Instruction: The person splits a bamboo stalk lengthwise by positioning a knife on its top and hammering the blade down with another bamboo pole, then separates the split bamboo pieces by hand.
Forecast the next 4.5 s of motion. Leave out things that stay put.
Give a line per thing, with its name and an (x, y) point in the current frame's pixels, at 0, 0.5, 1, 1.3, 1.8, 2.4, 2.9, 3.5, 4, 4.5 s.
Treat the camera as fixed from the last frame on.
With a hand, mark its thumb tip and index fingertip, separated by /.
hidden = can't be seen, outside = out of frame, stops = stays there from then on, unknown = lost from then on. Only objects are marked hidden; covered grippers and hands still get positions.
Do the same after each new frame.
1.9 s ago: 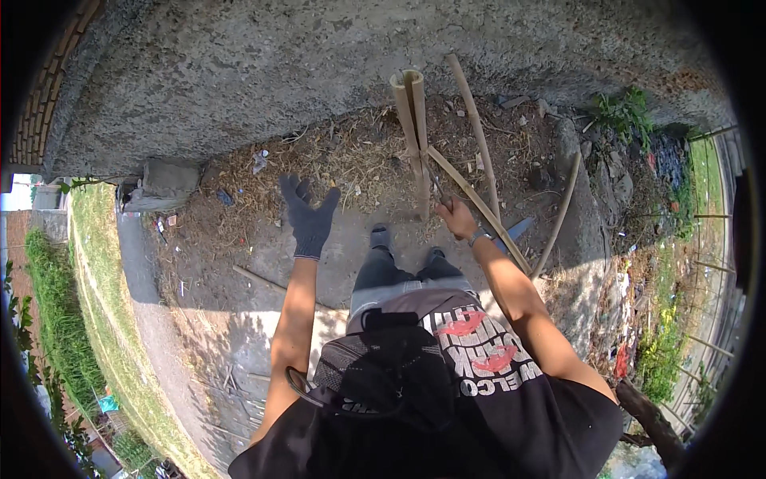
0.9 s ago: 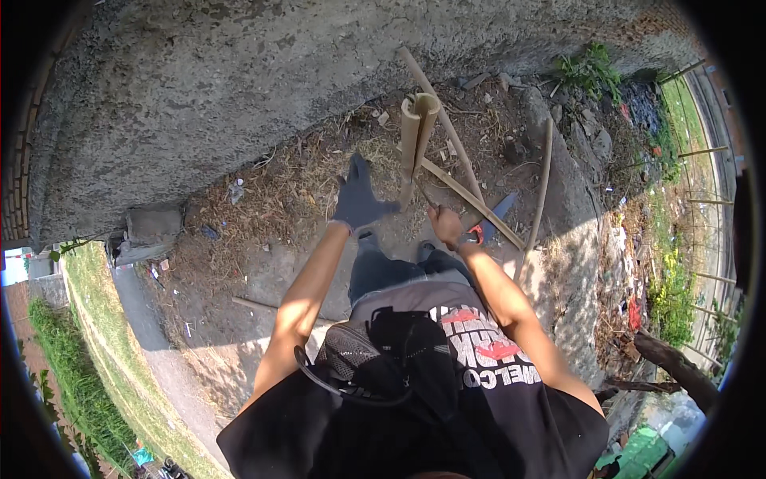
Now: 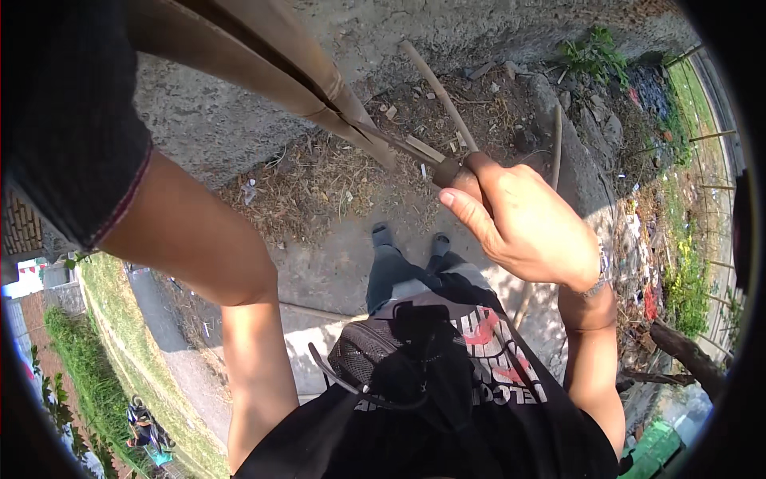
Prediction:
split bamboo stalk: (398, 129) (389, 126) (284, 107) (290, 131) (401, 123) (281, 144) (355, 149) (345, 151) (351, 154) hidden
wooden-handled machete: (419, 153) (410, 190) (380, 172) (367, 188) (409, 194) (336, 171) (404, 208) (407, 196) (391, 197) (292, 156)
right hand: (443, 195)/(462, 193) (411, 194)/(419, 200) (403, 194)/(419, 191) (386, 208)/(397, 199) (408, 199)/(419, 203) (363, 216)/(382, 209) (403, 215)/(412, 217) (402, 203)/(410, 207) (400, 211)/(407, 214) (337, 197)/(352, 193)

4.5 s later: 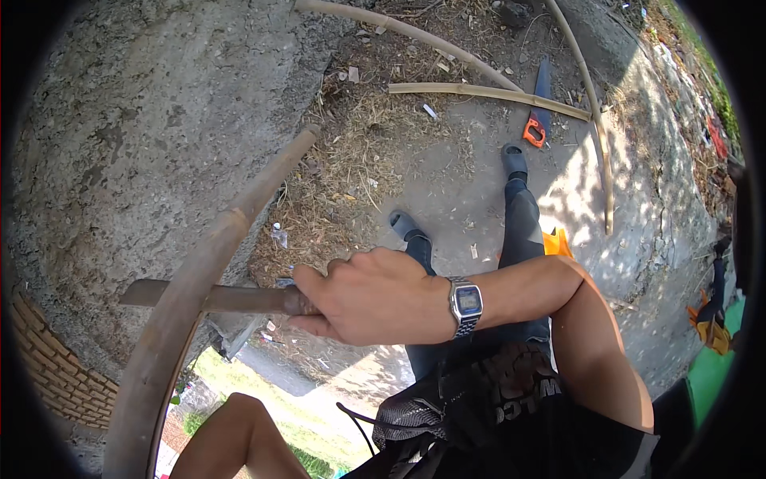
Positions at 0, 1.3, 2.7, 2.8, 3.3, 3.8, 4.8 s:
split bamboo stalk: hidden (375, 203) (228, 227) (243, 225) (336, 208) (270, 250) (289, 246)
wooden-handled machete: (227, 299) (440, 194) (260, 274) (282, 261) (411, 192) (306, 264) (355, 205)
right hand: (315, 302)/(336, 271) (466, 204)/(480, 211) (335, 311)/(364, 287) (347, 305)/(376, 284) (433, 209)/(447, 210) (362, 294)/(387, 276) (397, 231)/(414, 224)

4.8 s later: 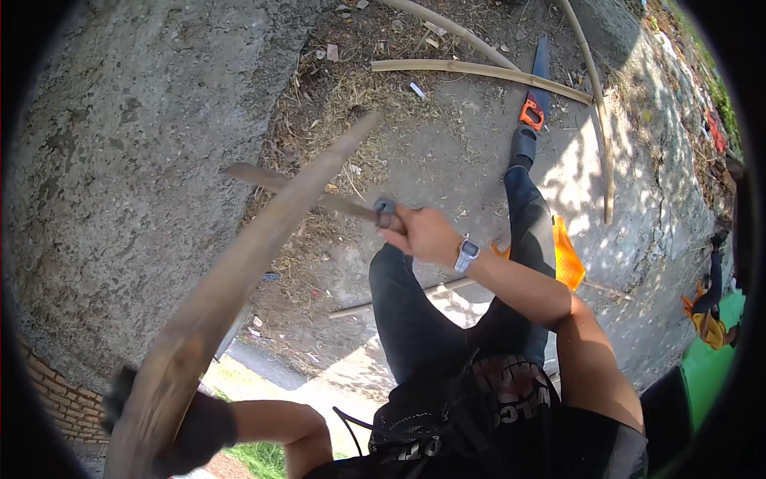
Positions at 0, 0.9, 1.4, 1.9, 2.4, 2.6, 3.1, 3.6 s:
split bamboo stalk: (245, 263) (168, 250) (327, 194) (369, 208) (338, 223) (329, 230) (326, 224) (327, 209)
wooden-handled machete: (329, 201) (204, 314) (431, 181) (447, 184) (409, 181) (396, 183) (419, 204) (412, 203)
right hand: (382, 231)/(401, 221) (279, 324)/(308, 284) (459, 199)/(469, 202) (473, 200)/(488, 208) (438, 192)/(454, 195) (425, 193)/(440, 195) (434, 205)/(450, 208) (430, 205)/(445, 207)

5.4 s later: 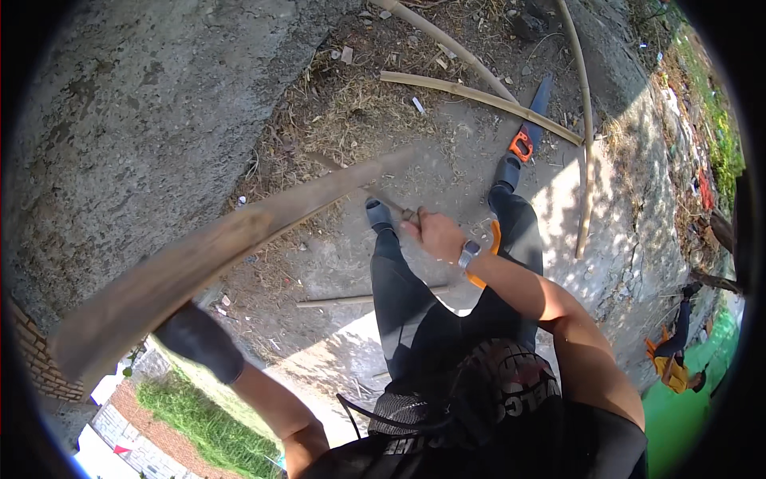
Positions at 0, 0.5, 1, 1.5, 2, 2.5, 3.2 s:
split bamboo stalk: (245, 230) (303, 181) (314, 207) (325, 232) (297, 196) (308, 212) (280, 181)
wooden-handled machete: (377, 194) (404, 194) (245, 200) (391, 201) (380, 190) (371, 178) (367, 172)
left hand: (166, 295)/(137, 278) (223, 185)/(208, 187) unknown
right hand: (403, 221)/(420, 216) (420, 218)/(433, 216) (297, 244)/(322, 237) (414, 215)/(425, 217) (395, 217)/(405, 224) (403, 177)/(408, 164) (407, 154)/(400, 151)

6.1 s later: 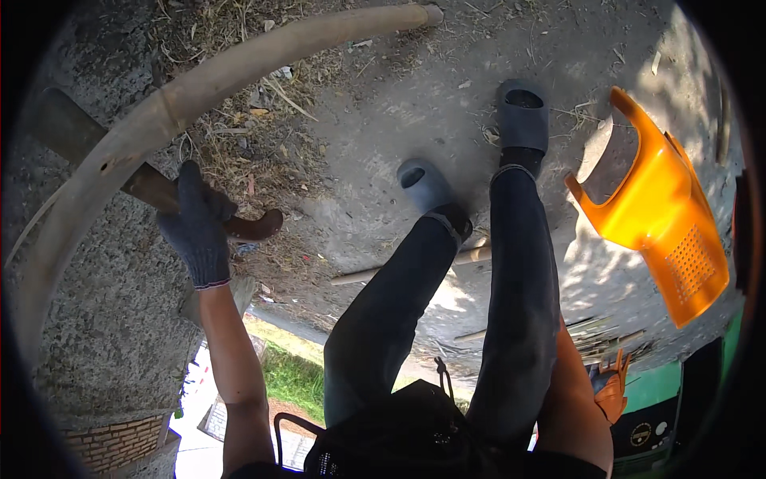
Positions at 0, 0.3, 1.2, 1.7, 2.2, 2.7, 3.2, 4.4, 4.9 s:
split bamboo stalk: (162, 117) (137, 134) (102, 148) (98, 94) (108, 74) (112, 71) (122, 59) (155, 64) (157, 97)
wooden-handled machete: (146, 182) (156, 163) (218, 44) (214, 54) (176, 96) (161, 96) (190, 111) (159, 100) (175, 143)
whole bamboo pole: (461, 257) (441, 311) (706, 258) hidden hidden hidden hidden hidden hidden
left hand: (192, 159)/(198, 184) (197, 152)/(211, 174) (240, 119)/(260, 128) (232, 140)/(251, 151) (191, 141)/(216, 151) (177, 128)/(201, 139) (212, 157)/(225, 160) (190, 166)/(199, 160) (186, 199)/(188, 190)
right hand: (517, 184)/(520, 185) (525, 310)/(529, 308) outside/(598, 473) unknown

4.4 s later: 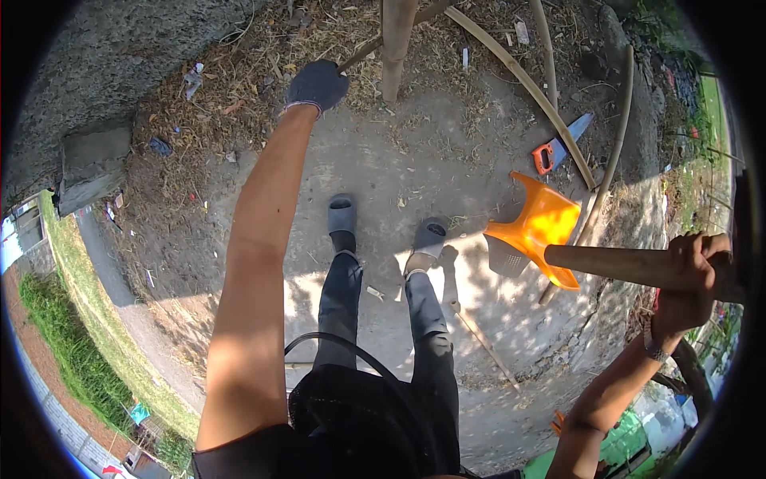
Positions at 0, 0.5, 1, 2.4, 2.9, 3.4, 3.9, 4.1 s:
split bamboo stalk: (396, 42) (377, 45) (376, 42) (394, 60) (392, 39) (382, 41) (401, 55) (410, 56)
wooden-handled machete: (373, 46) (349, 60) (348, 37) (367, 66) (357, 59) (356, 73) (378, 67) (379, 77)
whole bamboo pole: (640, 267) (485, 182) (619, 154) (492, 154) (584, 205) (591, 150) (478, 160) (532, 164)
left hand: (342, 74)/(332, 73) (317, 76)/(308, 73) (316, 62)/(309, 58) (359, 82)/(347, 88) (339, 81)/(326, 85) (328, 95)/(318, 97) (370, 79)/(359, 83) (366, 91)/(354, 95)
right hand: (704, 273)/(704, 245) (503, 288)/(509, 288) (711, 190)/(707, 167) (514, 287)/(518, 283) (617, 198)/(623, 179) (554, 224)/(556, 216) (488, 227)/(491, 231) (522, 244)/(523, 246)

